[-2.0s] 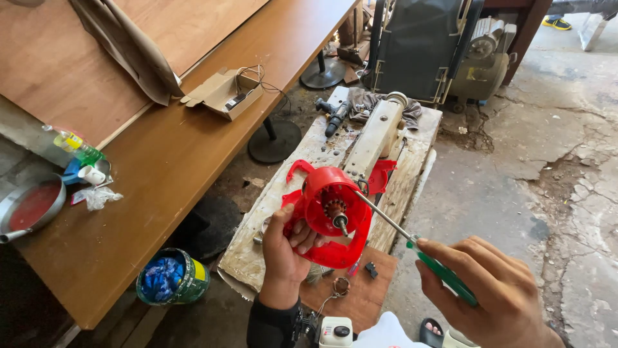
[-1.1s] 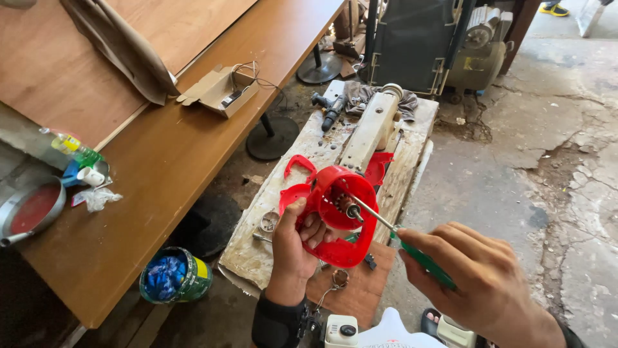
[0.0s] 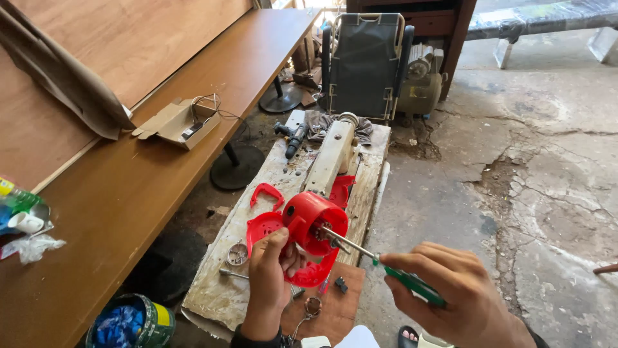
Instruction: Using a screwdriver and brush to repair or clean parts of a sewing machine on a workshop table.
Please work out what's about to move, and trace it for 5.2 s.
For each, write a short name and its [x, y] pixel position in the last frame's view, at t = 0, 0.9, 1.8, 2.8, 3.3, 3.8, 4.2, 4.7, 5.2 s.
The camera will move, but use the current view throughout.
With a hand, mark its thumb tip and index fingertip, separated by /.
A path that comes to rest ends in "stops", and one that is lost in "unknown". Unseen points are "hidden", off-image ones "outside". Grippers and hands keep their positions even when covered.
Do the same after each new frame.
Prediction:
green-handled screwdriver: [380, 262] [355, 267] [342, 268] [355, 282] [349, 278] [347, 278] [351, 284] [345, 284] [349, 276]
left hand: [281, 230]/[285, 255] [283, 229]/[284, 255] [275, 229]/[281, 253] [278, 234]/[281, 261] [277, 232]/[280, 259] [269, 230]/[275, 255] [261, 228]/[268, 255] stops
right hand: [390, 282]/[385, 259] [363, 292]/[356, 267] [345, 289]/[345, 266] [358, 314]/[356, 285] [352, 311]/[349, 284] [350, 310]/[346, 281] [356, 320]/[352, 293] [368, 328]/[349, 292] [357, 298]/[355, 275]

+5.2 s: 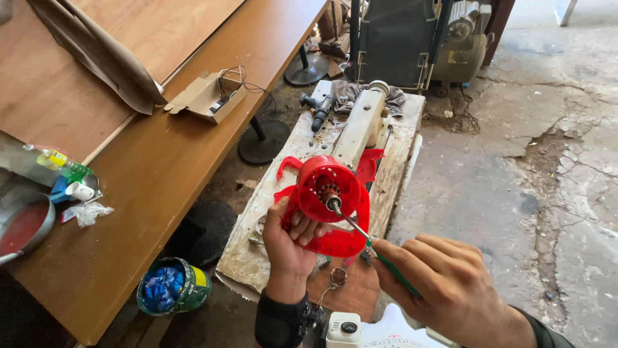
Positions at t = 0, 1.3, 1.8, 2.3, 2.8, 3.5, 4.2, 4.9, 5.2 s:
green-handled screwdriver: [373, 245] [370, 247] [378, 253] [380, 250] [386, 258] [378, 248] [383, 259] [373, 253] [379, 244]
left hand: [283, 197]/[289, 222] [289, 197]/[294, 222] [288, 210]/[293, 236] [290, 209]/[295, 235] [289, 208]/[293, 235] [290, 207]/[296, 233] [292, 209]/[298, 235] [285, 207]/[293, 233] [278, 205]/[287, 230]
right hand: [380, 266]/[379, 244] [388, 289]/[368, 257] [385, 279]/[381, 251] [386, 283]/[381, 251] [396, 290]/[389, 261] [386, 275]/[377, 246] [389, 285]/[384, 259] [379, 279]/[373, 253] [382, 272]/[378, 246]

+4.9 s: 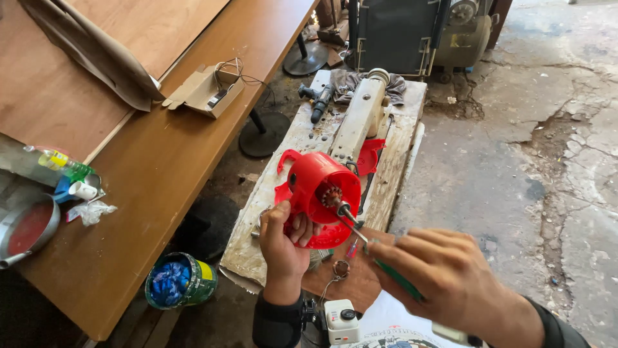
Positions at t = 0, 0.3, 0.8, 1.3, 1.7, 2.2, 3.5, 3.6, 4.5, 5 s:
red plastic motor housing with rotor: [324, 189] [318, 187] [325, 189] [320, 193] [323, 214] [300, 238] [304, 216] [308, 217] [312, 217] [314, 220]
green-handled screwdriver: [371, 247] [376, 238] [369, 243] [371, 231] [365, 241] [372, 246] [367, 237] [370, 236] stops
left hand: [283, 203]/[291, 229] [276, 201]/[285, 226] [289, 204]/[295, 229] [280, 198]/[287, 220] [307, 220]/[306, 241] [280, 243]/[284, 264] [282, 225]/[284, 249] [284, 225]/[285, 254] [288, 225]/[291, 251] [295, 226]/[296, 250]
right hand: [377, 274]/[370, 247] [380, 266]/[375, 240] [371, 269]/[370, 244] [373, 252]/[371, 229] [374, 255]/[368, 239] [384, 261]/[378, 244] [377, 258]/[369, 237] [377, 253]/[373, 234] [377, 248]/[373, 231] [377, 246]/[377, 232]

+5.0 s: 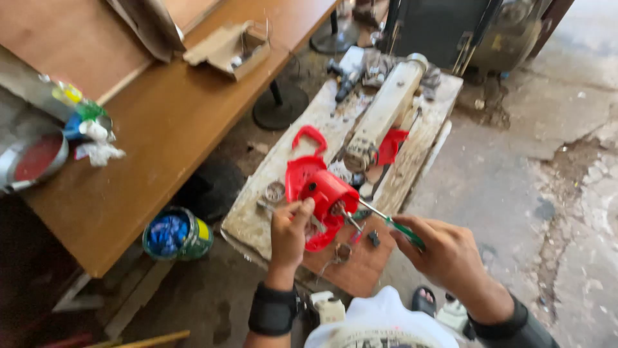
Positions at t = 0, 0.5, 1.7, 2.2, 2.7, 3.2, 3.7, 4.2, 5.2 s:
red plastic motor housing with rotor: [329, 198] [271, 234] hidden [280, 238] [261, 245] [325, 270] [354, 291] [359, 290] [365, 300]
green-handled screwdriver: [390, 221] [412, 209] [356, 199] [332, 184] hidden hidden hidden hidden hidden
green-handled paintbrush: [343, 221] [343, 221] [325, 205] [277, 176] [296, 306] outside outside outside outside
left hand: [309, 201]/[305, 225] [251, 238]/[255, 257] unknown
right hand: [393, 236]/[395, 222] [421, 217]/[423, 207] [366, 226]/[362, 218] [362, 220]/[355, 210] [362, 268]/[366, 246] [387, 308]/[390, 293] [405, 319]/[410, 306] [405, 323]/[411, 311] [394, 324]/[396, 308]

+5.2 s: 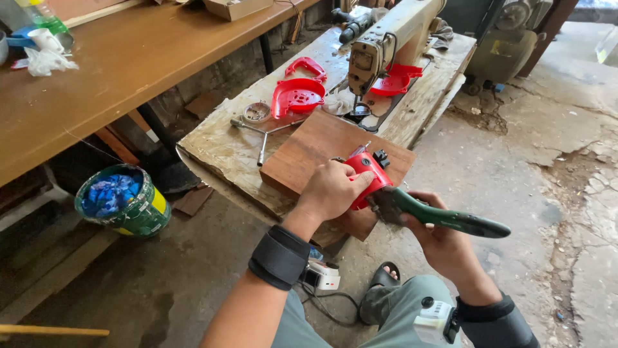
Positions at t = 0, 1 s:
red plastic motor housing with rotor: [368, 178] [359, 189]
green-handled paintbrush: [417, 210] [433, 216]
left hand: [372, 175]/[356, 190] [359, 167]/[354, 189]
right hand: [404, 218]/[406, 198] [414, 222]/[420, 199]

